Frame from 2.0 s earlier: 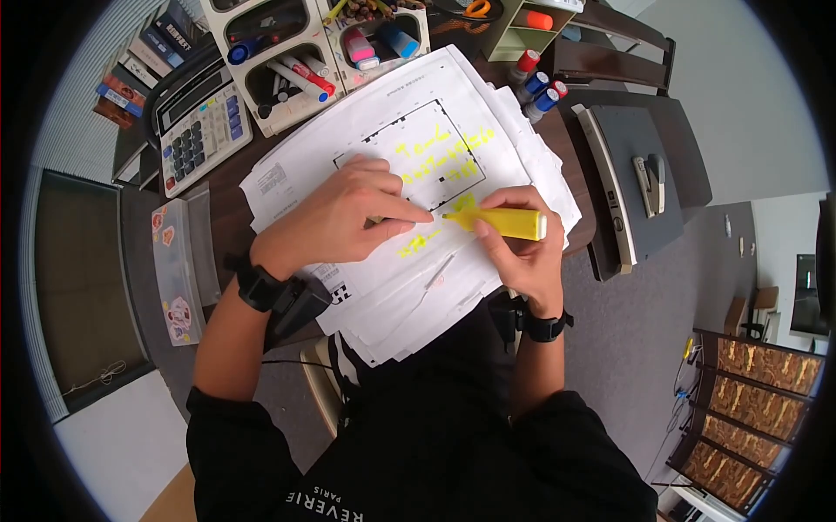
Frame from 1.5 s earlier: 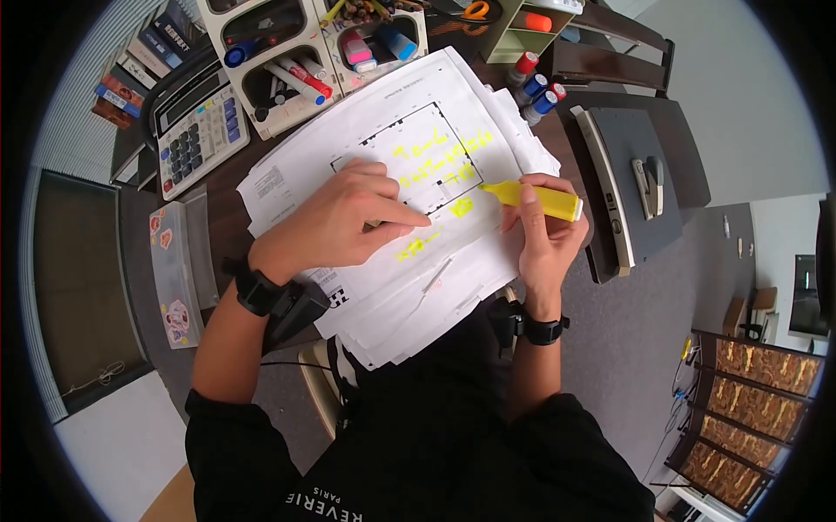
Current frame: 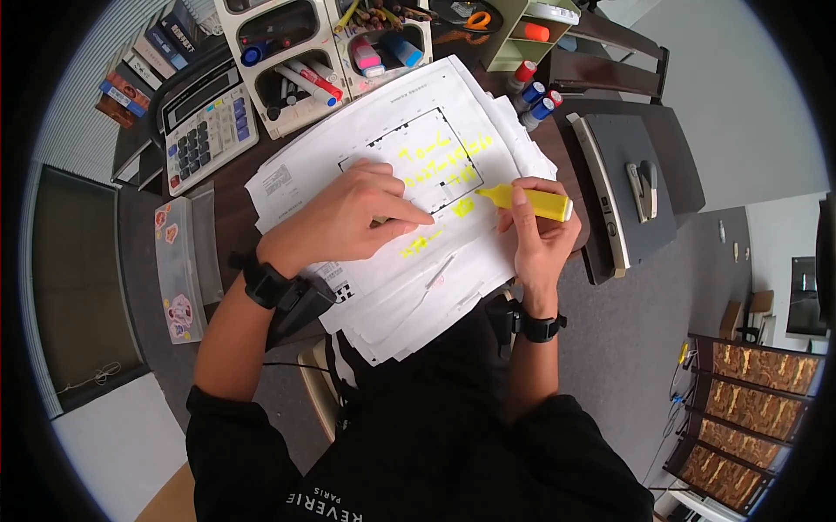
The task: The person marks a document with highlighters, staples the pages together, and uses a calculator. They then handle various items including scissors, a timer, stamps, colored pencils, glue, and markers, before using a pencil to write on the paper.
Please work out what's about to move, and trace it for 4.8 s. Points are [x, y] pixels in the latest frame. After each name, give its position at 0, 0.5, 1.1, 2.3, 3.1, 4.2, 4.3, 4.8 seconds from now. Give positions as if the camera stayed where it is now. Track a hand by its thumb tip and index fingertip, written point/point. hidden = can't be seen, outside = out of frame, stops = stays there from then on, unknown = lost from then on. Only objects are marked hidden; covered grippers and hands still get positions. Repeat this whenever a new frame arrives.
yellow highlighter: [529, 202] [532, 210] [533, 218] [502, 222] stops
right hand: [514, 191]/[514, 185] [522, 202]/[520, 192] [527, 212]/[519, 203] [480, 225]/[486, 207] [475, 228]/[475, 216] stops

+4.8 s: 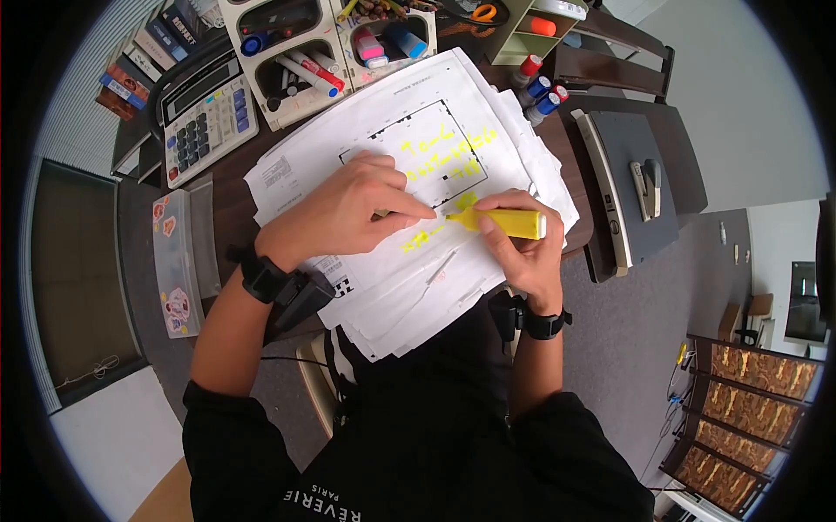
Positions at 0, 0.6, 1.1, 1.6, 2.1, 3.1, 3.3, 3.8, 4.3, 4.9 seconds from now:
yellow highlighter: [502, 222] [497, 222] [502, 222] [510, 220] [512, 213] [531, 190] [526, 190] [528, 197] [534, 189] [523, 203]
right hand: [482, 222]/[481, 208] [479, 224]/[477, 212] [487, 220]/[484, 210] [495, 220]/[491, 210] [495, 211]/[491, 202] [521, 195]/[519, 169] [518, 201]/[514, 172] [509, 201]/[512, 182] [514, 196]/[514, 178] [498, 206]/[501, 195]

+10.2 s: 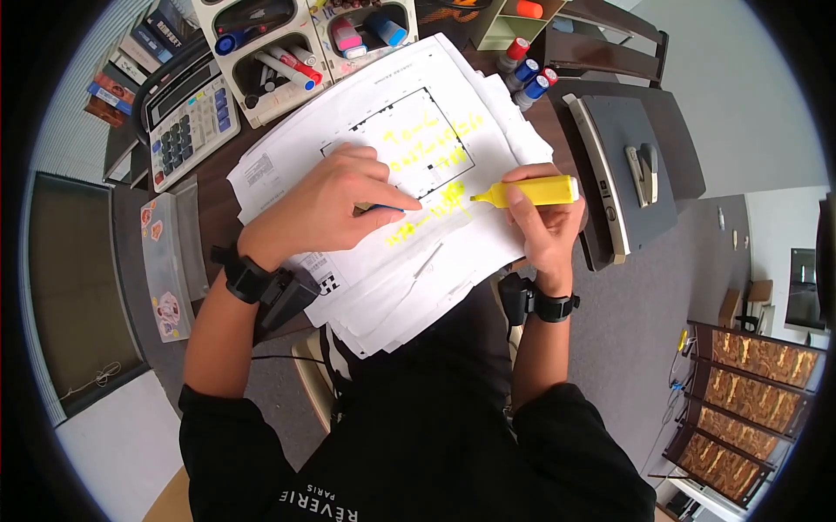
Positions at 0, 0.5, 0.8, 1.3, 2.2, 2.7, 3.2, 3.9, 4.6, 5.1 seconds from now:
yellow highlighter: [529, 192] [527, 173] [524, 179] [524, 182] [517, 186] [510, 196] [512, 191] [599, 174] [446, 70] [449, 97]
left hand: [392, 221]/[415, 207] [392, 221]/[414, 208] [393, 221]/[415, 209] [393, 222]/[414, 209] [393, 221]/[413, 209] [394, 221]/[414, 208] [394, 221]/[412, 209] [343, 142]/[358, 124] [350, 166]/[357, 147] [350, 157]/[371, 140]
right hand: [508, 191]/[507, 179] [510, 183]/[507, 156] [501, 184]/[502, 160] [510, 185]/[503, 168] [494, 196]/[493, 185] [492, 205]/[490, 199] [495, 199]/[490, 193] [581, 169]/[583, 145] [433, 72]/[422, 67] [428, 108]/[422, 94]

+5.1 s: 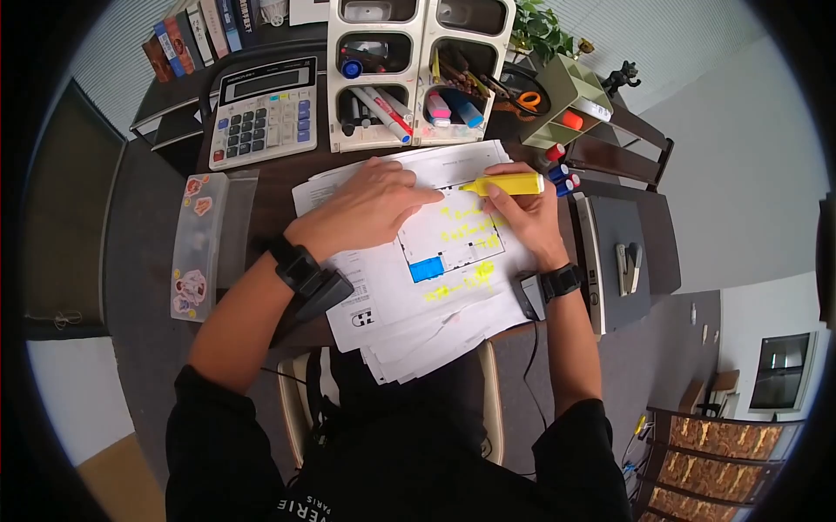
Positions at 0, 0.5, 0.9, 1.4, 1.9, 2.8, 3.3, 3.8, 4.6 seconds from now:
yellow highlighter: [506, 184] [501, 191] [498, 193] [500, 191] [508, 190] [511, 187] [509, 183] [516, 185] [528, 178]
right hand: [488, 188]/[484, 175] [483, 198]/[480, 185] [481, 200]/[477, 187] [484, 197]/[479, 187] [489, 196]/[484, 186] [491, 193]/[487, 183] [492, 189]/[487, 181] [497, 190]/[494, 179] [510, 179]/[506, 171]

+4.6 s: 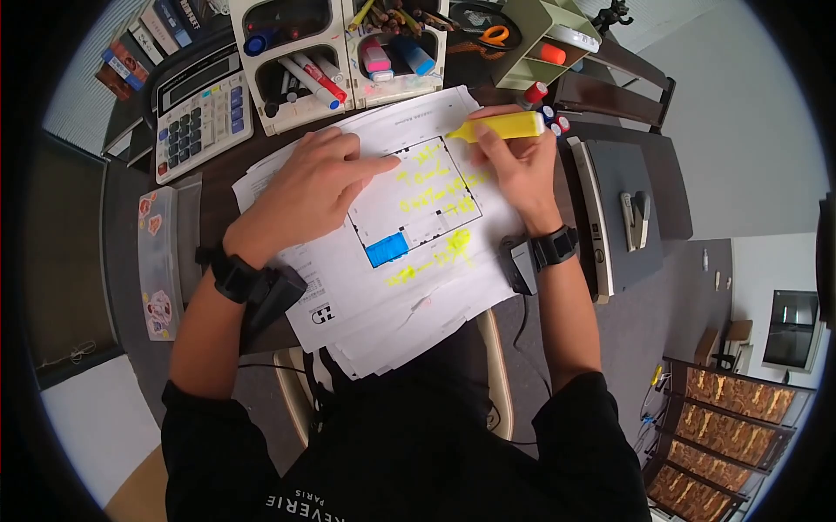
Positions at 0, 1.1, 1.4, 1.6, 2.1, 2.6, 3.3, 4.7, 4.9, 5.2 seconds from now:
left hand: [357, 178]/[396, 161] [348, 180]/[386, 166] stops

